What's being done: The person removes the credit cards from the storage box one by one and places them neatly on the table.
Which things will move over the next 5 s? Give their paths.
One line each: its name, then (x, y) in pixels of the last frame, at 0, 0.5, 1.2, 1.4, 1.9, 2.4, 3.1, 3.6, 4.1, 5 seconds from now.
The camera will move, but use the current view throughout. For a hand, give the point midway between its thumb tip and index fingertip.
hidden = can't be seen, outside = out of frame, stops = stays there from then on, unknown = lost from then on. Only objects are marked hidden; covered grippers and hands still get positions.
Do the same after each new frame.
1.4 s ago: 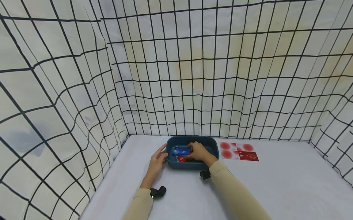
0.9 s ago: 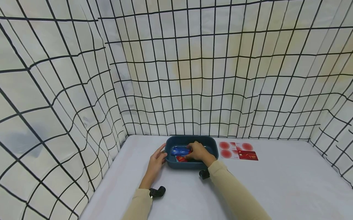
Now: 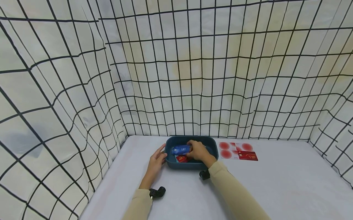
blue VIP card: (181, 150) (181, 149) (182, 147) (183, 145) (186, 145) (192, 147) (204, 149) (212, 152) (221, 154) (233, 159)
right hand: (180, 149) (180, 147) (180, 144) (180, 143) (184, 142) (191, 144) (203, 147) (211, 151) (221, 153) (232, 159)

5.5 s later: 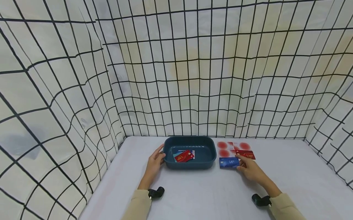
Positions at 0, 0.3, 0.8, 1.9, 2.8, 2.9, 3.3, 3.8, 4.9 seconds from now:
right hand: (228, 161) (229, 163) (229, 162) (227, 165) (227, 165) (228, 164) (227, 159) (214, 153) (181, 145)

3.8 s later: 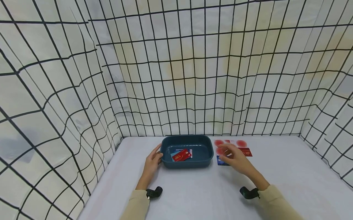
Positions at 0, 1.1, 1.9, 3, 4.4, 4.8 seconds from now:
right hand: (211, 152) (178, 144) (177, 151) (178, 154) (177, 151) (177, 149)

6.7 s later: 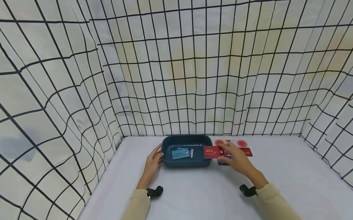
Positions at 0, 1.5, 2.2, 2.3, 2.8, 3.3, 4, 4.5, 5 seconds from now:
red VIP card: (214, 152) (242, 156) (248, 159) stops
right hand: (211, 151) (238, 156) (244, 159) (244, 160) (244, 161) stops

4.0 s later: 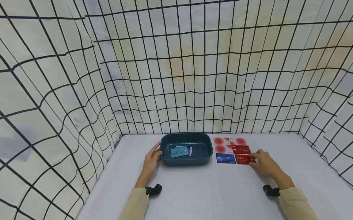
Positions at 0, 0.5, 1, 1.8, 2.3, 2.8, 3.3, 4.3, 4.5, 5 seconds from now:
right hand: (241, 160) (240, 160) (240, 159) (240, 159) (240, 158) (230, 152) (215, 155) (179, 148) (178, 146) (175, 147)

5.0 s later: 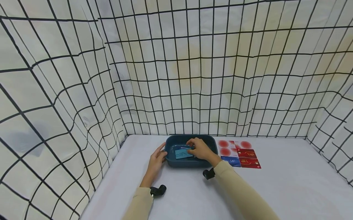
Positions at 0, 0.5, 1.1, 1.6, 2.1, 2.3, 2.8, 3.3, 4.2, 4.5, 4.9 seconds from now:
light teal card: (184, 153) (184, 153) (184, 153) (184, 153) (184, 153) (184, 153) (184, 151) (184, 150) (185, 146) (186, 145) (189, 148)

